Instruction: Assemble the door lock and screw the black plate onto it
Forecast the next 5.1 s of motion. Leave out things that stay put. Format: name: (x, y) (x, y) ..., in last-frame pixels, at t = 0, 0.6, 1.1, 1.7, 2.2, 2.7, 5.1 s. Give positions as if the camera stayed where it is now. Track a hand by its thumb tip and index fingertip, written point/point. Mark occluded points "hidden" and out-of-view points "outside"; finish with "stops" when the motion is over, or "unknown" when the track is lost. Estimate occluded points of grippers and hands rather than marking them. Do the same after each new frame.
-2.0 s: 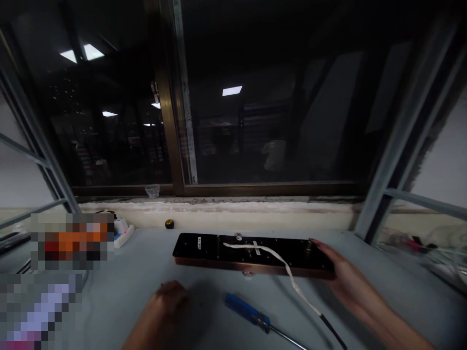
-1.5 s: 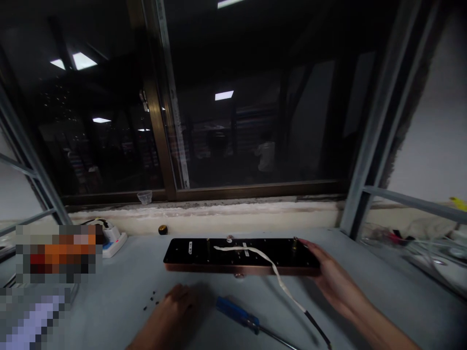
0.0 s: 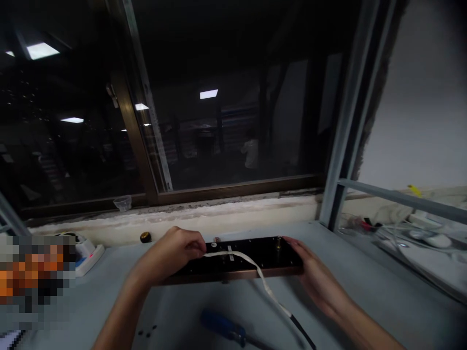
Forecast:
blue-handled screwdriver: (239, 335) (239, 335) (239, 335) (239, 335) (239, 335) (239, 335) (266, 189)
left hand: (200, 250)/(204, 255) (199, 250)/(207, 255) (194, 239)/(202, 243) (196, 247)/(204, 251) (206, 253)/(214, 263) (206, 263)/(216, 277) (177, 205)/(178, 207)
right hand: (289, 241)/(283, 238) (286, 241)/(281, 238) (280, 248)/(280, 235) (281, 245)/(279, 237) (281, 245)/(280, 239) (282, 244)/(279, 238) (297, 171)/(308, 158)

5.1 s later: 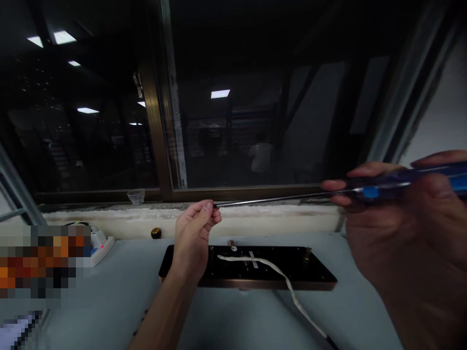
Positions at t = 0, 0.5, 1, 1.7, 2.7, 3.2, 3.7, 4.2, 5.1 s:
blue-handled screwdriver: hidden hidden (282, 208) (251, 210) (241, 209) (278, 186) (319, 187) (372, 176) outside
small black screw: (215, 206) (228, 219) (247, 263) hidden hidden hidden hidden hidden hidden
left hand: (210, 202)/(210, 204) (227, 211)/(232, 220) (247, 268)/(254, 263) (252, 270)/(251, 270) (255, 270)/(251, 269) (217, 249)/(222, 248) (170, 331)/(177, 334) (154, 335)/(179, 317) (236, 206)/(235, 199)
right hand: (421, 173)/(432, 158) (390, 183)/(403, 164) (276, 200)/(283, 196) (241, 227)/(238, 225) (236, 233)/(241, 239) (254, 213)/(254, 213) (274, 210)/(274, 215) (311, 203)/(308, 206) (350, 182)/(344, 176)

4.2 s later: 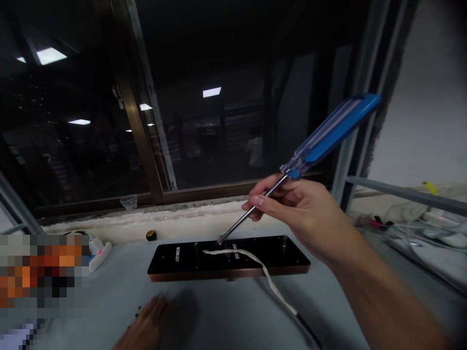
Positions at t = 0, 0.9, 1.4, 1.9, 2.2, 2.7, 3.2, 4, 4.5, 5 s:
blue-handled screwdriver: (291, 171) (341, 163) (329, 171) (266, 186) (242, 201) (233, 203) (226, 207) (279, 174) (289, 181) (342, 167)
small black screw: hidden (212, 202) (212, 204) (231, 238) hidden hidden hidden hidden hidden hidden
left hand: (148, 329)/(172, 312) (207, 205)/(205, 199) (210, 205)/(207, 201) (218, 226)/(225, 221) (222, 245)/(240, 250) (235, 253)/(233, 256) (235, 249)/(238, 246) (169, 297)/(179, 303) (160, 321)/(158, 338) (195, 218)/(197, 219)
right hand: (249, 197)/(251, 200) (277, 177)/(276, 172) (265, 186)/(261, 181) (243, 205)/(241, 207) (233, 221)/(231, 227) (226, 223)/(225, 229) (221, 225)/(220, 228) (252, 184)/(251, 190) (259, 183)/(253, 195) (315, 164)/(291, 180)

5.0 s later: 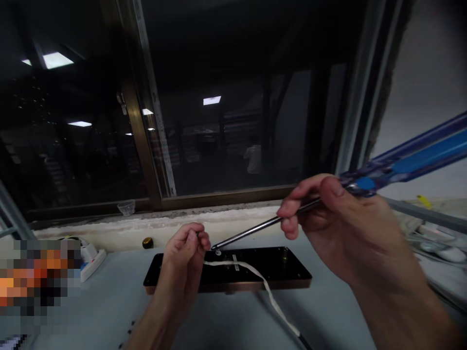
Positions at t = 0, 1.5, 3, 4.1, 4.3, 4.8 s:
blue-handled screwdriver: (352, 186) (336, 234) (256, 209) (247, 208) (248, 209) (246, 214)
small black screw: hidden (214, 216) (238, 266) hidden hidden hidden
left hand: (198, 228)/(199, 229) (212, 215)/(209, 213) (228, 242)/(227, 253) (252, 260)/(251, 267) (254, 263)/(256, 262) (250, 262)/(257, 260)
right hand: (323, 181)/(299, 195) (289, 231)/(269, 223) (239, 225)/(248, 236) (238, 232)/(238, 226) (238, 229)/(246, 233) (239, 231)/(244, 233)

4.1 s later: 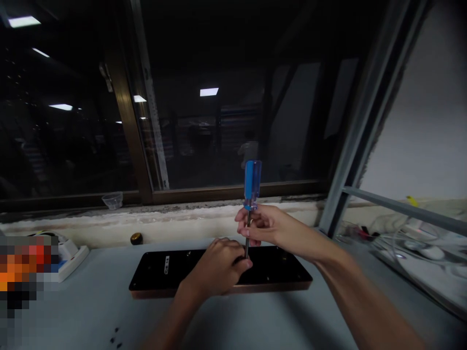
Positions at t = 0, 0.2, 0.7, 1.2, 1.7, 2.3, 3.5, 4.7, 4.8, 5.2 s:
blue-handled screwdriver: (250, 206) (250, 207) (249, 213) (259, 201) (380, 185) (399, 224) (360, 235) (274, 205) (273, 207) (273, 214)
left hand: (251, 262)/(249, 270) (253, 265)/(255, 264) (249, 265)/(256, 263) (162, 313)/(171, 313) outside (184, 268)/(186, 268) (214, 197)/(212, 198) (272, 266)/(273, 274) (273, 266)/(272, 274) (281, 273)/(278, 271)
right hand: (239, 233)/(238, 225) (238, 229)/(247, 233) (241, 232)/(246, 234) (244, 215)/(257, 217) (333, 173)/(331, 191) (406, 191)/(385, 220) (390, 218)/(361, 235) (261, 234)/(268, 239) (260, 233)/(267, 238) (267, 245)/(268, 245)

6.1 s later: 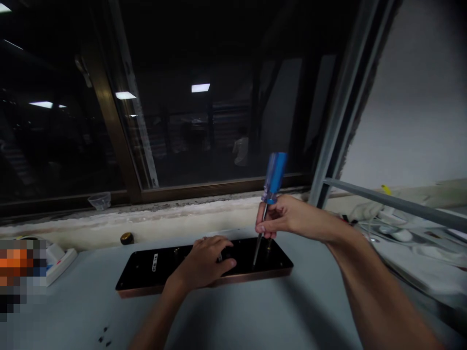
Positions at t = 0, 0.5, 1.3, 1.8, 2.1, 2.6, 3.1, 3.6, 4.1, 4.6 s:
blue-handled screwdriver: (268, 200) (263, 201) (257, 199) (312, 233) (306, 246) (309, 249) (310, 248) (310, 247) (336, 264) (335, 267)
left hand: (234, 262)/(236, 249) (235, 262)/(235, 248) (233, 262)/(234, 248) (229, 256)/(233, 249) (195, 315)/(209, 312) (106, 347)/(115, 339) (162, 320)/(166, 325) (247, 222)/(246, 222) (228, 220)/(227, 217) (229, 223)/(230, 220)
right hand: (255, 232)/(261, 232) (254, 239)/(249, 233) (237, 211)/(271, 223) (286, 213)/(278, 221) (277, 225)/(272, 234) (279, 227)/(274, 237) (282, 226)/(276, 234) (283, 225)/(272, 228) (287, 233)/(271, 234) (283, 235)/(267, 239)

